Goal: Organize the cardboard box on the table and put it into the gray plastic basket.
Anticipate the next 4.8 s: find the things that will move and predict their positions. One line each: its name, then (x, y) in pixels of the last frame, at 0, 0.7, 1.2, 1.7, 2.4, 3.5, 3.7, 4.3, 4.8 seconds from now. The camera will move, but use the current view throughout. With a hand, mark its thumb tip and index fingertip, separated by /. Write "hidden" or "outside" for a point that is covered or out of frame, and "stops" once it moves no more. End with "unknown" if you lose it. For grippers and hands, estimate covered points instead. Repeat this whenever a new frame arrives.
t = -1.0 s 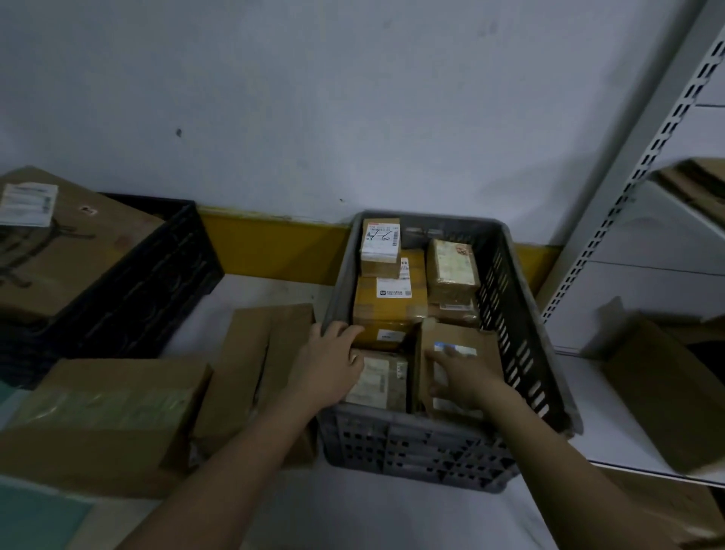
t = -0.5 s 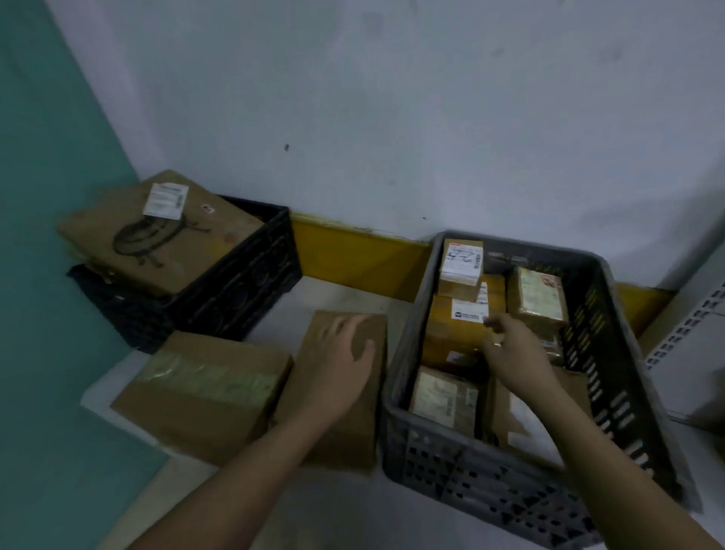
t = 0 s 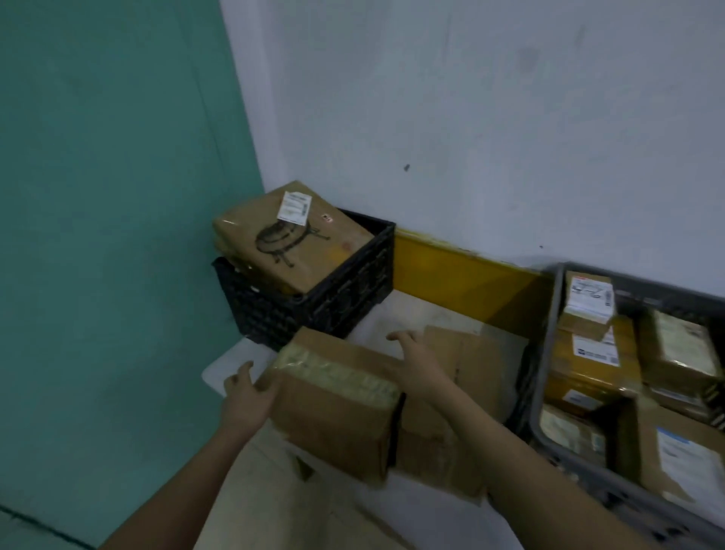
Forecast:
cardboard box with yellow tape and red characters: (334, 399) (322, 357) (352, 290) (407, 238) (416, 204) (579, 226) (666, 264) (624, 369) (629, 368)
left hand: (281, 377)/(251, 361) (267, 294)/(261, 298) (312, 177)/(316, 179) (320, 168)/(355, 216) (389, 203)/(391, 200) (506, 251)/(507, 219) (591, 277)/(583, 246) (593, 343)/(595, 319) (599, 329)/(582, 298)
right hand: (379, 361)/(387, 334) (396, 300)/(390, 313) (440, 261)/(432, 286) (485, 221)/(487, 216) (444, 256)/(462, 214) (608, 279)/(646, 268) (719, 326)/outside (709, 378)/(717, 372) (698, 346)/(721, 350)

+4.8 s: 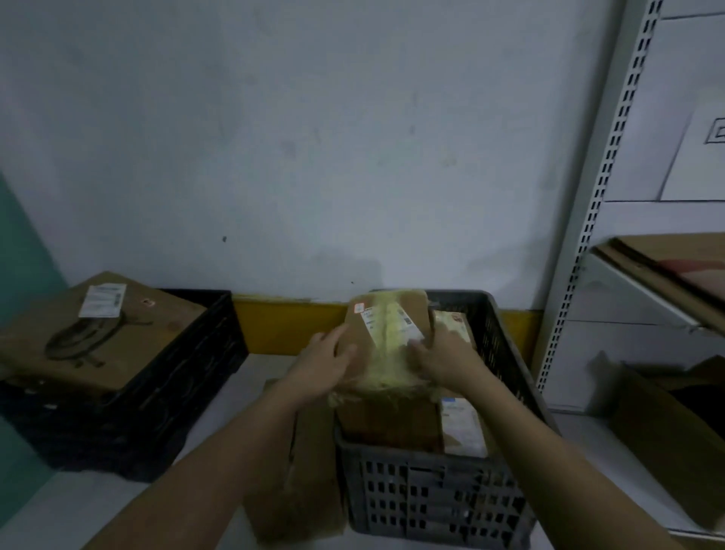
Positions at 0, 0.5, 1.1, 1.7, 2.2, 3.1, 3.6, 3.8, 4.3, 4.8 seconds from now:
cardboard box with clear tape and two white labels: (294, 471) (294, 471) (282, 450) (204, 338) (159, 259) (299, 173) (525, 287) (497, 343) (484, 372) (483, 374)
left hand: (354, 341)/(347, 320) (266, 389)/(243, 373) (244, 450)/(252, 450) (159, 348)/(174, 361) (126, 265)/(122, 249) (261, 217)/(252, 197) (413, 355)/(409, 332) (414, 357)/(410, 331) (420, 358)/(414, 332) (410, 346)/(402, 328)
right hand: (406, 333)/(433, 331) (264, 349)/(266, 332) (304, 431)/(336, 417) (244, 355)/(231, 362) (198, 285)/(212, 277) (357, 219)/(368, 199) (593, 294)/(593, 290) (560, 322)/(565, 301) (514, 372)/(524, 338) (487, 348)/(488, 330)

